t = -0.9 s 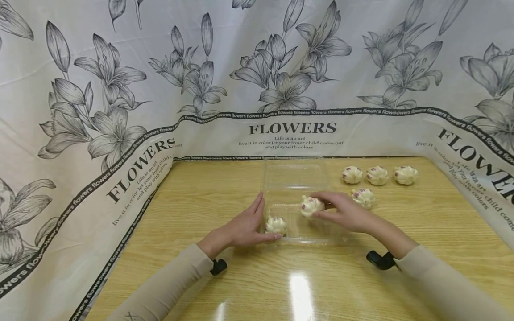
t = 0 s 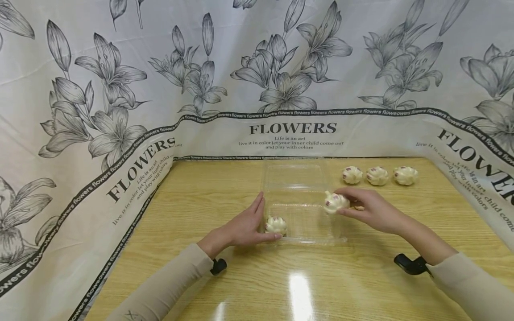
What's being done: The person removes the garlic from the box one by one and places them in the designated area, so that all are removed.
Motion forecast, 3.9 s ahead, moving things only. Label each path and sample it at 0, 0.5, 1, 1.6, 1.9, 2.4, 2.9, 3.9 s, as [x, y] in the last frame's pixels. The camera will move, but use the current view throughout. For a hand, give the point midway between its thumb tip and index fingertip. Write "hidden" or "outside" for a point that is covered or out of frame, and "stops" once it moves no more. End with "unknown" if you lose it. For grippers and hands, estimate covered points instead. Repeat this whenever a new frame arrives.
white garlic bulb with purple marks: [336, 203] [349, 200] [370, 194] [388, 193] [391, 196] [389, 198] stops
right hand: [342, 201] [355, 198] [379, 192] [395, 190] stops

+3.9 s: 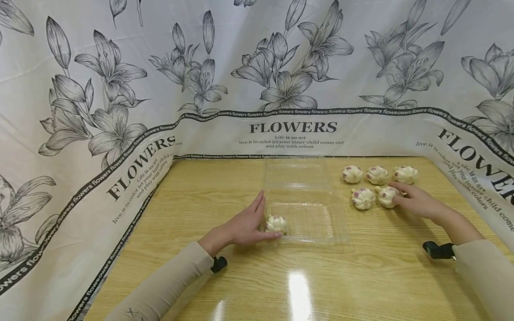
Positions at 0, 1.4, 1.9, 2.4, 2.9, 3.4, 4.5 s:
right hand: [396, 190] [395, 187] [389, 183] [362, 189] [343, 198] [332, 203] [299, 216]

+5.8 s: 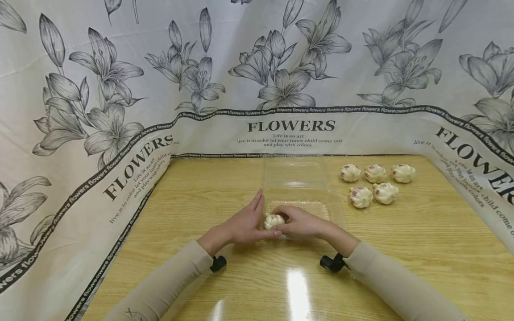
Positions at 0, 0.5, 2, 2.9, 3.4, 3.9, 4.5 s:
white garlic bulb with purple marks: [274, 222] [276, 220] [322, 200] [355, 196] [381, 192] [409, 190] [426, 195]
right hand: [280, 222] [280, 222] [327, 197] [357, 194] [384, 189] [411, 188] [430, 191]

